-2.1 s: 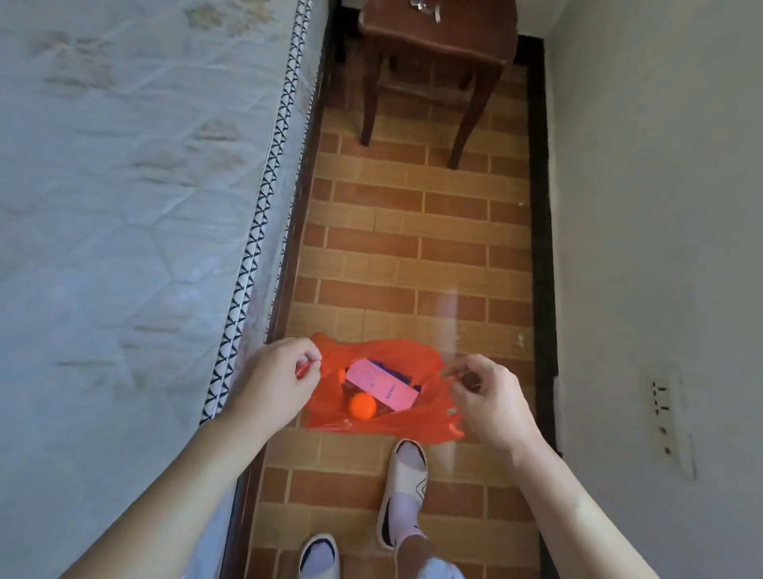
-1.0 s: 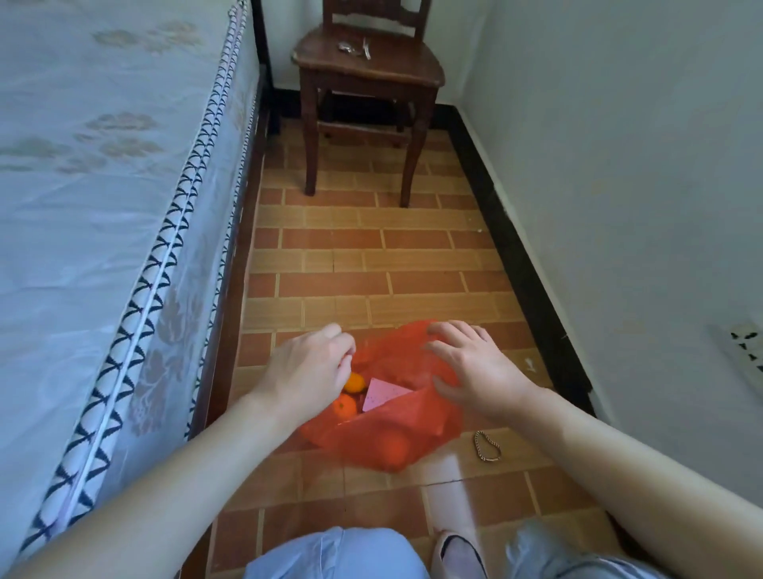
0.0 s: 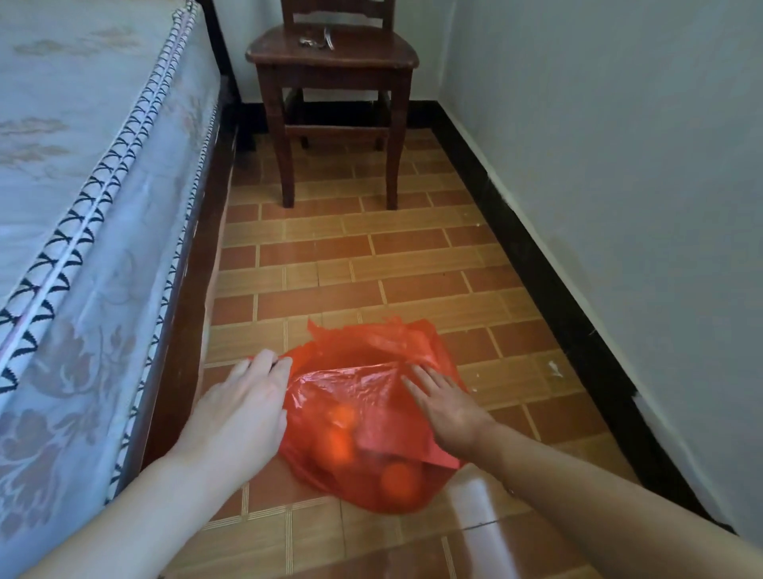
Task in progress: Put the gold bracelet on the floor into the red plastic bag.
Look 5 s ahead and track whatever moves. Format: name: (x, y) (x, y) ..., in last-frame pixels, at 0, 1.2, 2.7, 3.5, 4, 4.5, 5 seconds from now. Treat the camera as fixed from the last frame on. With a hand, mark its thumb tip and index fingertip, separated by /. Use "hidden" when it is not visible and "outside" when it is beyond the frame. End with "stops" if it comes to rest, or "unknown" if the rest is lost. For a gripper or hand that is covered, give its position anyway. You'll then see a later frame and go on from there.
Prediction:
red plastic bag: (367, 418) (382, 436) (395, 437) (383, 449) (384, 456) (388, 456) (396, 446)
left hand: (289, 405)/(289, 353) (310, 432)/(317, 377) (317, 447)/(322, 393) (374, 455)/(366, 389) (334, 478)/(327, 419) (370, 444)/(362, 401) (372, 427)/(361, 380)
right hand: (446, 406)/(405, 366) outside/(349, 524) (383, 565)/(352, 493) (389, 462)/(381, 406) (460, 468)/(441, 410) (427, 447)/(416, 403) (408, 578)/(374, 519)

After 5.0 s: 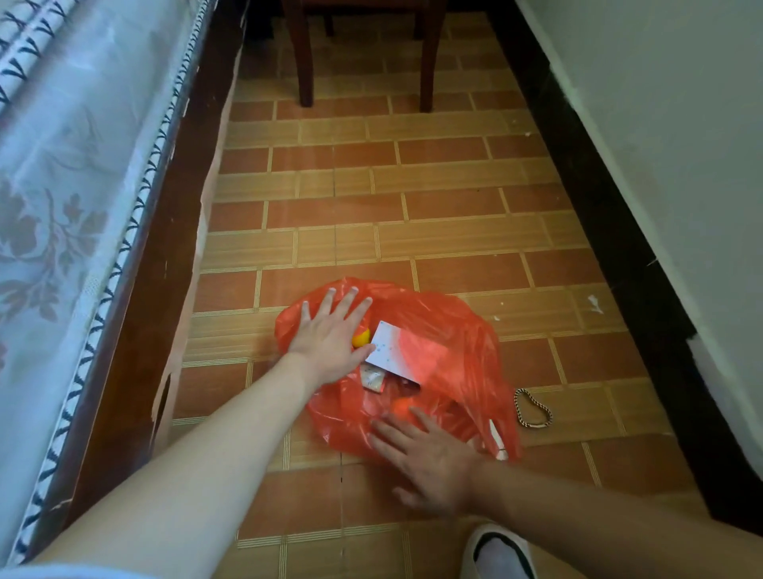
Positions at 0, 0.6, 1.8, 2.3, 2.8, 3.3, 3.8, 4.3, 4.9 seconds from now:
gold bracelet: (532, 408) (532, 408) hidden hidden (532, 420) (538, 415) (497, 318) (385, 358) (379, 386)
left hand: (375, 342)/(368, 294) (382, 373)/(375, 317) (469, 404)/(472, 346) (472, 422)/(481, 369) (451, 423)/(459, 372) (449, 422)/(457, 370) (397, 374)/(398, 333) (317, 374)/(314, 332) (328, 376)/(323, 338)
right hand: (399, 489)/(370, 431) (399, 384)/(390, 343) (555, 420)/(566, 378) (536, 436)/(539, 405) (550, 437)/(557, 430) (555, 425)/(558, 422) (517, 332)/(517, 320) (391, 368)/(392, 353) (409, 381)/(402, 366)

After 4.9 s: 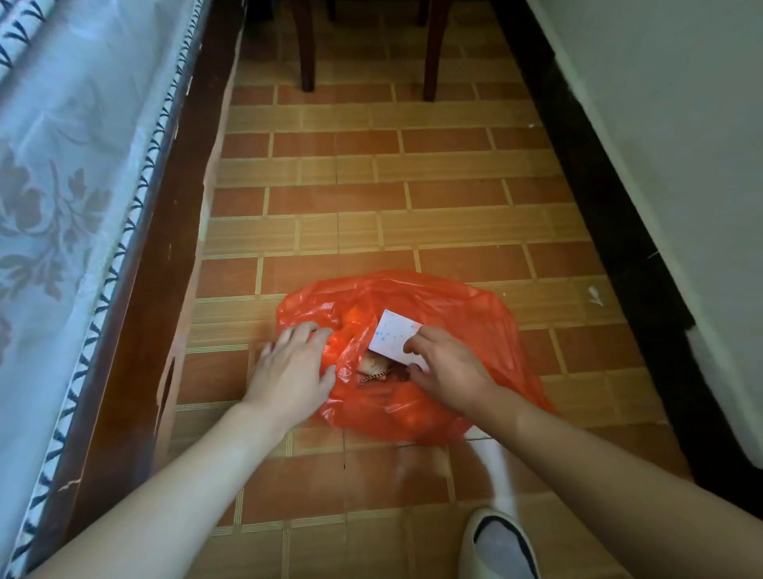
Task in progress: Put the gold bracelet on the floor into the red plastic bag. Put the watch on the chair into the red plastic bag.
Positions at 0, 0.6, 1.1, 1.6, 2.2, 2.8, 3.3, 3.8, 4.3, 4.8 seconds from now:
red plastic bag: (399, 356) (397, 355) (399, 352) (420, 327) hidden hidden hidden hidden hidden hidden
left hand: (334, 362)/(329, 324) (360, 363)/(362, 339) (378, 350)/(375, 337) (390, 329)/(385, 318) unknown
right hand: (414, 368)/(408, 353) (481, 397)/(488, 348) (505, 358)/(496, 345) (524, 325)/(519, 326) unknown

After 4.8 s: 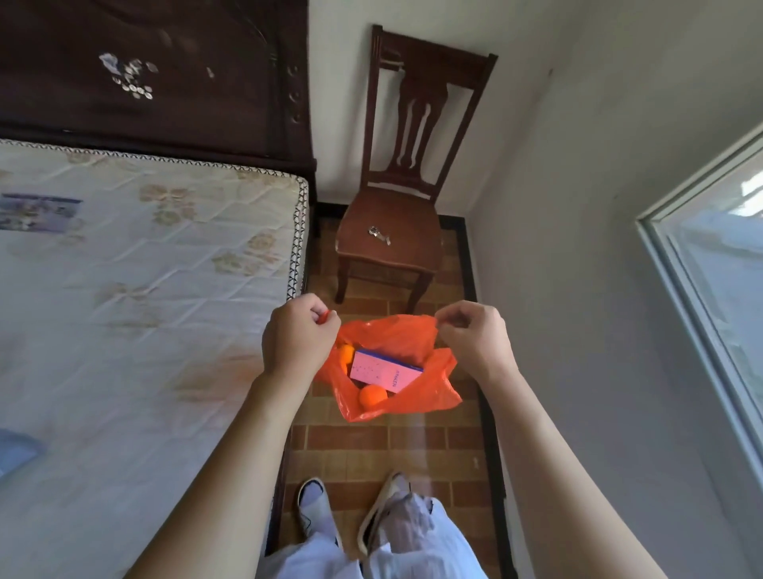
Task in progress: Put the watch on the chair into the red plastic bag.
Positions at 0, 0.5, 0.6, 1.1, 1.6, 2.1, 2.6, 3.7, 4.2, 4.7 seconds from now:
red plastic bag: (387, 368) (403, 286) (403, 279) (386, 287) (372, 305) (366, 315) (366, 318) (367, 325) stops
left hand: (333, 311)/(329, 322) (357, 255)/(354, 261) (357, 253)/(356, 259) (350, 273)/(347, 277) (346, 286)/(341, 290) (340, 298)/(339, 294) (340, 306)/(349, 294) (341, 318)/(348, 307) (339, 324)/(339, 315) (339, 322)/(335, 319)
right hand: (450, 327)/(434, 321) (442, 267)/(433, 263) (441, 266)/(431, 261) (420, 288)/(411, 285) (398, 303)/(392, 297) (380, 311)/(377, 298) (374, 330)/(370, 324) (347, 362)/(344, 342) (360, 333)/(355, 316) (392, 328)/(393, 314)

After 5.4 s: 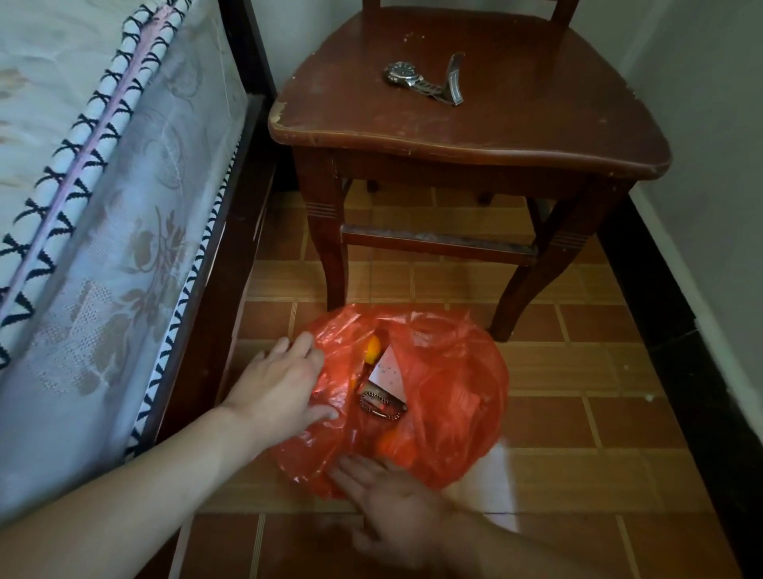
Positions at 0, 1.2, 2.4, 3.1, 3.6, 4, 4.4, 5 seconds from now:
red plastic bag: (399, 400) (409, 387) (401, 382) (392, 394) (386, 391) (392, 386) stops
silver metal wristwatch: (423, 81) (423, 81) (436, 126) (414, 365) (399, 347) (400, 339) stops
left hand: (343, 411)/(324, 358) (345, 376)/(343, 337) (354, 305)/(350, 271) (356, 342)/(355, 313) (355, 339)/(355, 309) (353, 345)/(351, 314) (324, 364)/(314, 305) (277, 373)/(288, 350)
right hand: (354, 526)/(334, 463) (449, 314)/(440, 281) (473, 133)/(457, 120) (438, 352)/(433, 361) (420, 347)/(409, 347) (445, 372)/(430, 364) (470, 394)/(462, 363) (497, 409)/(504, 365)

